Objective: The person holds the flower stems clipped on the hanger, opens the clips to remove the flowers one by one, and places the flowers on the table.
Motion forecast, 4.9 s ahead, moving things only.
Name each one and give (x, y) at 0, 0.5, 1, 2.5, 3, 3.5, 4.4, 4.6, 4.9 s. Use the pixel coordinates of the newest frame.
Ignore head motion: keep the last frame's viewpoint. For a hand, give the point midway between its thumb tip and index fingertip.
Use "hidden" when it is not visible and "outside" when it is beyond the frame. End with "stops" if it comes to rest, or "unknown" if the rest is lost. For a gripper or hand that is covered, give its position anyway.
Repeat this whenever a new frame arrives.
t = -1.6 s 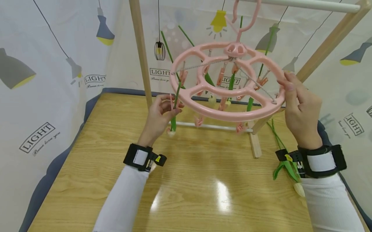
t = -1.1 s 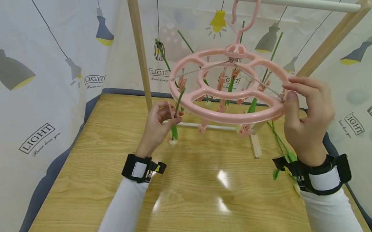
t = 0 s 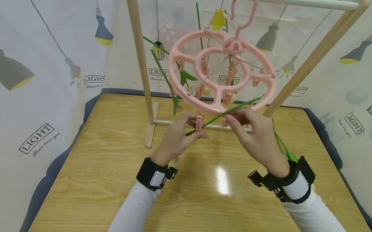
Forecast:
pink round clip hanger: (222, 71) (216, 66) (218, 67) (216, 66) (214, 66) (216, 67) (229, 73) stops
pink tulip: (203, 126) (221, 124) (223, 124) (224, 121) (225, 122) (231, 124) (269, 120) (279, 120) (295, 118)
left hand: (203, 128) (217, 123) (218, 114) (217, 116) (215, 116) (216, 116) (215, 119) stops
right hand: (226, 117) (235, 110) (241, 110) (235, 111) (236, 112) (243, 111) (278, 103) (288, 102) (305, 98)

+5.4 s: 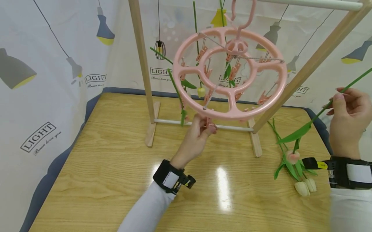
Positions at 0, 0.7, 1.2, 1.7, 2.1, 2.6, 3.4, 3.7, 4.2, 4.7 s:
pink tulip: (317, 117) (334, 118) (329, 132) (319, 134) (313, 131) (307, 143) (302, 150) (296, 149) (291, 152) (287, 152)
right hand: (330, 92) (332, 94) (323, 111) (311, 118) (308, 122) (301, 127) (291, 131) (287, 135) (282, 139) (280, 139)

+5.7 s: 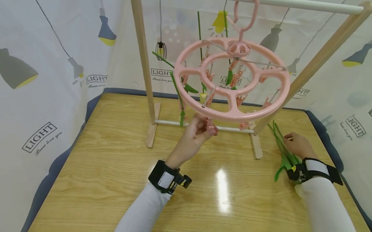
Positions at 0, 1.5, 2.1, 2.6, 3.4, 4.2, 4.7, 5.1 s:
pink round clip hanger: (231, 76) (234, 79) (237, 79) (239, 79) (233, 80) (233, 77) (230, 72) (223, 71)
pale pink tulip: (181, 104) (186, 111) (192, 114) (199, 123) (212, 130) (221, 129) (228, 130) (232, 129)
left hand: (213, 124) (192, 125) (194, 114) (199, 126) (207, 135) (213, 136) (222, 128) (225, 125)
right hand: (279, 138) (214, 123) (222, 119) (228, 114) (230, 127) (234, 122) (241, 117) (243, 116)

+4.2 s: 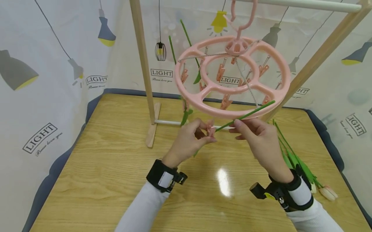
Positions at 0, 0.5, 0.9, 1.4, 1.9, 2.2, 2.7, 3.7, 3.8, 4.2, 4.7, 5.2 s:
pink round clip hanger: (232, 76) (229, 71) (222, 70) (224, 71) (225, 72) (227, 73) stops
pale pink tulip: (220, 128) (228, 130) (232, 130) (235, 131) (237, 131) (237, 131) (233, 130) (273, 128) (281, 127) (299, 127) (311, 127) (322, 125)
left hand: (212, 136) (221, 127) (224, 125) (224, 126) (225, 126) (224, 126) (221, 126) (220, 129) stops
right hand: (233, 121) (240, 116) (243, 116) (248, 115) (247, 115) (247, 114) (249, 115) (284, 106) (290, 104) (310, 100) (320, 97) (330, 94)

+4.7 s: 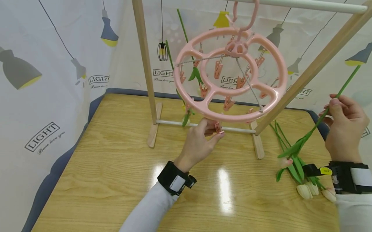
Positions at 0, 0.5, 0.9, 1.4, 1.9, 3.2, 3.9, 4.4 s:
pale pink tulip: (316, 127) (326, 125) (329, 126) (328, 142) (319, 149) (290, 154) (294, 157) (307, 163)
left hand: (220, 129) (220, 129) (220, 129) (219, 129) (220, 129) (221, 129) (228, 130) (227, 128)
right hand: (324, 98) (333, 95) (325, 98) (320, 113) (305, 126) (287, 140) (286, 140) unknown

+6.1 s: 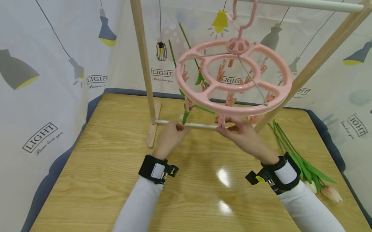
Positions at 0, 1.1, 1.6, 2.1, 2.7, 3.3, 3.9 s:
cream tulip with curved stem: (188, 111) (198, 119) (206, 123) (213, 124) (216, 125) (224, 123) (225, 123)
left hand: (189, 126) (199, 119) (202, 126) (207, 127) (209, 130) (216, 125) (220, 118)
right hand: (218, 128) (231, 122) (224, 123) (227, 117) (240, 114) (248, 110) (247, 109)

